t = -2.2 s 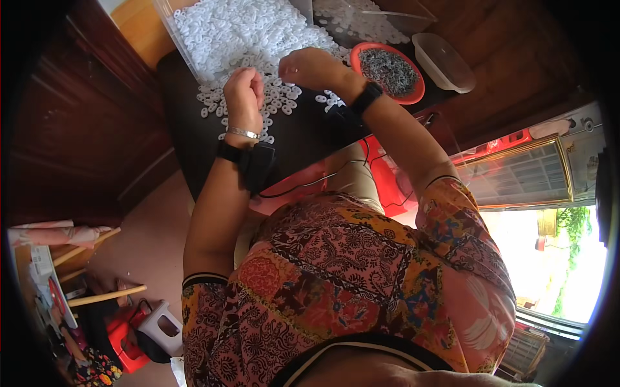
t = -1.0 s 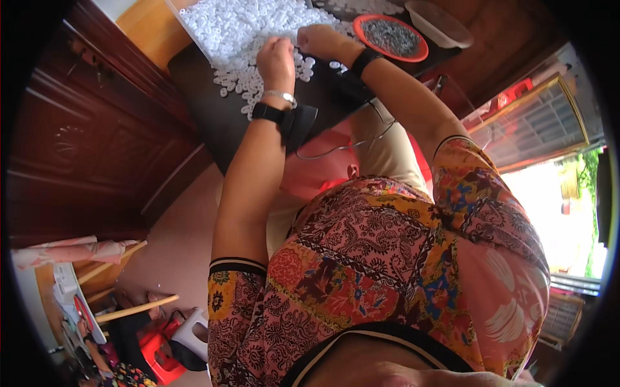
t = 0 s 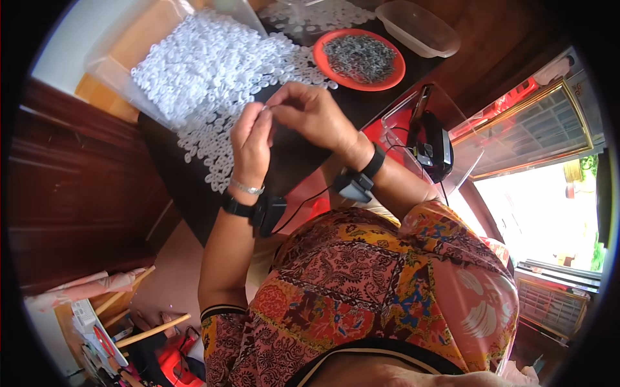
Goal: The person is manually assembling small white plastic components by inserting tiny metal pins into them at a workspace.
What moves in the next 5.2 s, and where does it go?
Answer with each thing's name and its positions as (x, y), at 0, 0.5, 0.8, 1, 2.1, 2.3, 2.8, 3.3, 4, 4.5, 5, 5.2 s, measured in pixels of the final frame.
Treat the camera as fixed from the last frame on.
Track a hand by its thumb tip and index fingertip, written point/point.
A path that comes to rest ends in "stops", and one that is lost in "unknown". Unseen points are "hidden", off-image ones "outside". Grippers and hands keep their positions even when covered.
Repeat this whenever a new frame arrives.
white oval plastic piece: (266, 108) (276, 120) (275, 118) (276, 116) (279, 116) (285, 118) (284, 120) (286, 122) (267, 111) (261, 109) (265, 111) (266, 111)
tiny metal pin: hidden hidden hidden hidden hidden hidden hidden hidden hidden (266, 91) (267, 106) (268, 108)
left hand: (268, 111)/(271, 123) (274, 118)/(274, 132) (272, 119)/(270, 134) (274, 117)/(272, 131) (278, 118)/(278, 130) (283, 121)/(281, 132) (282, 122)/(280, 133) (284, 123)/(282, 135) (268, 112)/(272, 126) (263, 110)/(267, 120) (265, 113)/(269, 123) (266, 114)/(270, 125)
right hand: (273, 112)/(269, 108) (344, 71)/(340, 65) (351, 67)/(354, 66) (354, 62)/(359, 62) (360, 52)/(356, 50) (363, 63)/(360, 60) (358, 62)/(356, 61) (355, 66)/(354, 63) (354, 46)/(353, 43) (275, 89)/(273, 93) (273, 103)/(273, 108) (274, 104)/(274, 110)

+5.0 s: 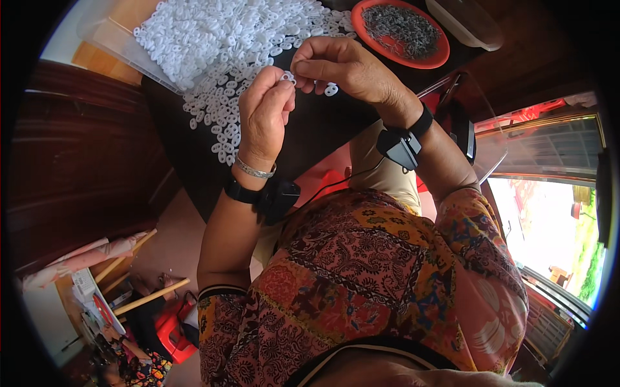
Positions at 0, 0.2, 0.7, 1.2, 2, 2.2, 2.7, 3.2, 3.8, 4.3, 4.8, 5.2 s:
white oval plastic piece: (288, 77) (289, 77) (288, 74) (296, 77) (269, 68) (273, 72) (269, 74) (280, 78) (285, 80) (275, 78) (290, 82) (298, 86)
white oval plastic piece: hidden hidden hidden hidden (301, 65) (297, 87) (288, 93) (299, 93) (305, 87) (295, 86) (307, 76) (311, 73)
tiny metal pin: (292, 72) (292, 73) (293, 76) hidden hidden hidden hidden hidden hidden hidden hidden (304, 82)
left hand: (288, 79)/(291, 91) (289, 80)/(292, 93) (293, 82)/(294, 98) (292, 77)/(293, 94) (266, 69)/(274, 81) (265, 72)/(275, 81) (260, 72)/(269, 82) (269, 75)/(276, 86) (275, 79)/(286, 88) (266, 77)/(278, 85) (286, 83)/(293, 92) (297, 88)/(300, 99)
right hand: (299, 68)/(297, 75) (299, 70)/(298, 76) (302, 80)/(304, 78) (305, 55)/(310, 64) (306, 71)/(312, 69) (301, 86)/(304, 93) (293, 104)/(296, 101) (298, 100)/(296, 92) (313, 78)/(306, 80) (306, 80)/(301, 82) (320, 78)/(313, 71) (321, 77)/(316, 68)

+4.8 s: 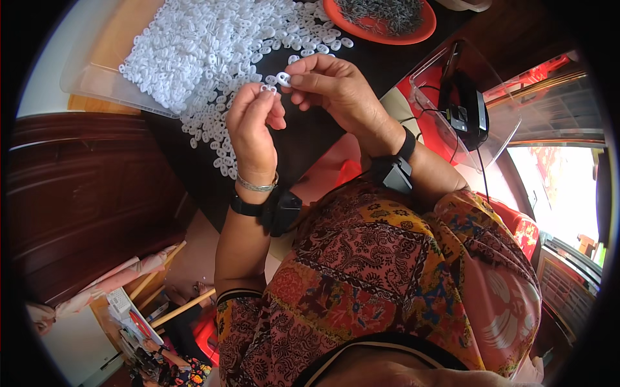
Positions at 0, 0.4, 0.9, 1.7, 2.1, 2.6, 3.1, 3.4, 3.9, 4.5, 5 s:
white oval plastic piece: (268, 89) (278, 91) (282, 92) (282, 92) (288, 95) (290, 104) (292, 103) (291, 103) (296, 105) hidden hidden
white oval plastic piece: (284, 79) (287, 76) (287, 79) (284, 86) (288, 88) (290, 97) (292, 97) (291, 99) (296, 102) hidden hidden
left hand: (265, 92)/(274, 98) (277, 93)/(283, 104) (281, 96)/(283, 106) (281, 95)/(288, 104) (279, 92)/(290, 102) (279, 89)/(285, 107) (279, 93)/(286, 110) (278, 92)/(286, 110) (278, 98)/(287, 109) (262, 84)/(276, 98) (252, 82)/(261, 92)
right hand: (297, 79)/(290, 72) (298, 77)/(291, 70) (298, 80)/(292, 72) (294, 92)/(288, 80) (292, 107)/(290, 86) (288, 116)/(285, 92) (288, 117)/(288, 91) (287, 116)/(288, 93) (290, 117)/(293, 100) unknown

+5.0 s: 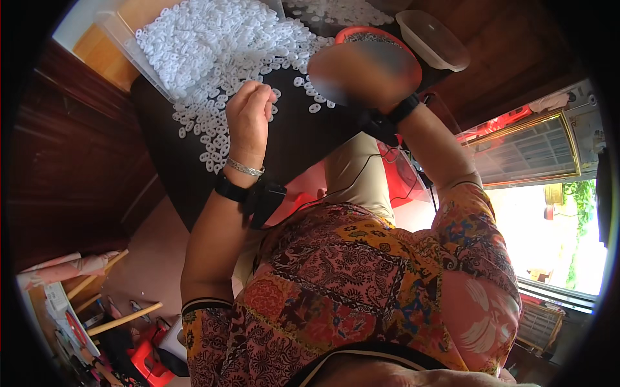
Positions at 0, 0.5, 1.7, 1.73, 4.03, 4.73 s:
left hand: (267, 87)/(272, 99) (267, 86)/(271, 96) (282, 93)/(284, 102) (284, 95)/(285, 104) (286, 97)/(286, 107) unknown
right hand: (313, 75)/(311, 69) (292, 81)/(290, 78) (294, 92)/(290, 85) (293, 92)/(290, 85) (377, 53)/(374, 47) (369, 67)/(371, 65)

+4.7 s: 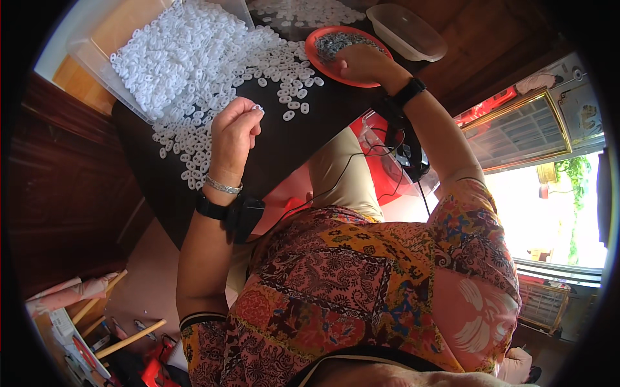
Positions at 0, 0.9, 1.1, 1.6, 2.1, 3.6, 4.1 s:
white oval plastic piece: hidden (256, 106) (259, 109) (259, 110) (265, 113) (193, 95) (193, 91)
tiny metal pin: hidden hidden (259, 101) (268, 104) (269, 109) hidden hidden
right hand: (344, 66)/(346, 64) (293, 61)/(293, 69) (266, 93)/(264, 101) (275, 98)/(271, 108) (276, 101)/(271, 113) (277, 67)/(279, 67) (256, 84)/(252, 81)

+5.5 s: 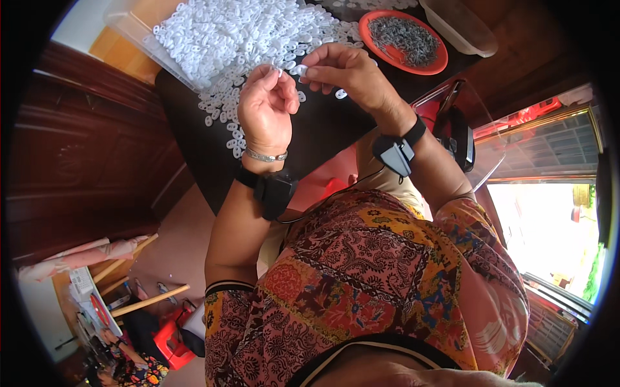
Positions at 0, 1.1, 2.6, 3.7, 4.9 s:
white oval plastic piece: (277, 71) (293, 83) (304, 88) (310, 96) (317, 104)
white oval plastic piece: (299, 71) (307, 75) (310, 77) (313, 88) (319, 99)
left hand: (270, 71)/(278, 77) (290, 83)/(294, 92) (302, 91)/(303, 100) (299, 83)/(306, 99) (309, 94)/(311, 107)
right hand: (310, 72)/(304, 66) (320, 73)/(313, 70) (319, 78)/(313, 72) (315, 105)/(309, 84) (316, 116)/(311, 84)

